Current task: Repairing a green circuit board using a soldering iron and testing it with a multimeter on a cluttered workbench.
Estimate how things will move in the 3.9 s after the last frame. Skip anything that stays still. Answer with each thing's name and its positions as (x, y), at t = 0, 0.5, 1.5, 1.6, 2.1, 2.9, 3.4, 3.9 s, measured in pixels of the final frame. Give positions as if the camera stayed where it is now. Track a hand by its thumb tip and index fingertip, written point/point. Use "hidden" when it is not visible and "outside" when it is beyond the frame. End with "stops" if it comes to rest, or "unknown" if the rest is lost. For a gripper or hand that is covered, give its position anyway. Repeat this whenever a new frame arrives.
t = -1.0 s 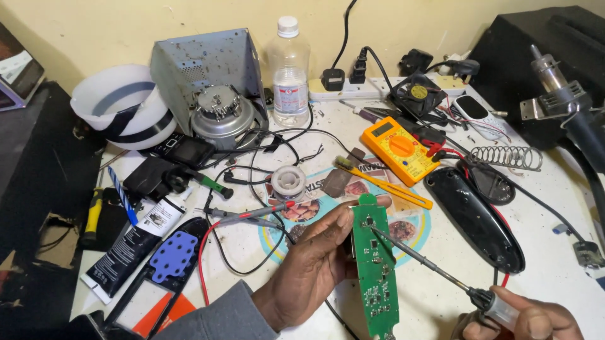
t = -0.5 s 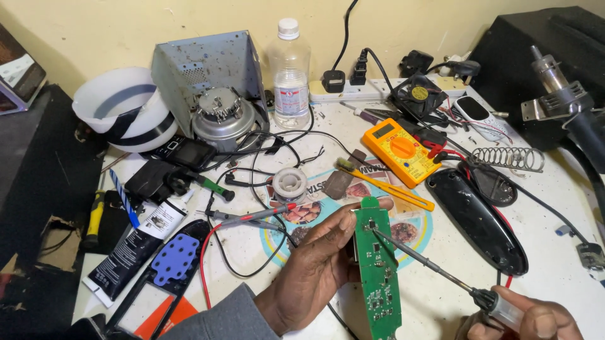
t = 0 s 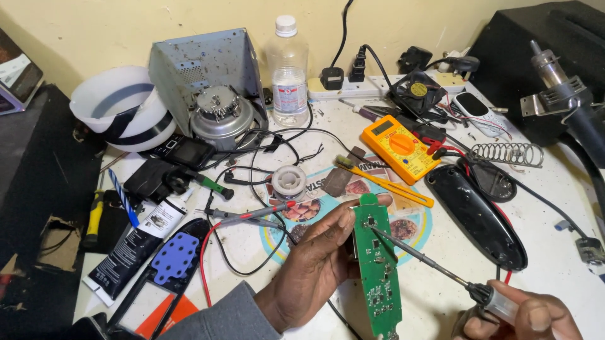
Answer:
green circuit board: (377, 266) (380, 265) (384, 261) (384, 260) (377, 257) (343, 247) (335, 233) (336, 233)
soldering iron with clear handle: (479, 294) (486, 295) (485, 293) (485, 293) (505, 286) outside (576, 172) (580, 176)
left hand: (353, 217)/(387, 197) (353, 218)/(381, 193) (357, 220)/(382, 193) (357, 221)/(379, 192) (348, 214)/(363, 186) (318, 197)/(366, 197) (306, 190)/(357, 191) (307, 189)/(359, 191)
right hand: (538, 310)/(502, 289) (545, 313)/(506, 290) (539, 309)/(510, 293) (537, 306)/(510, 293) (566, 304)/(518, 280) outside (591, 159)/(571, 168) (504, 197)/(535, 198)

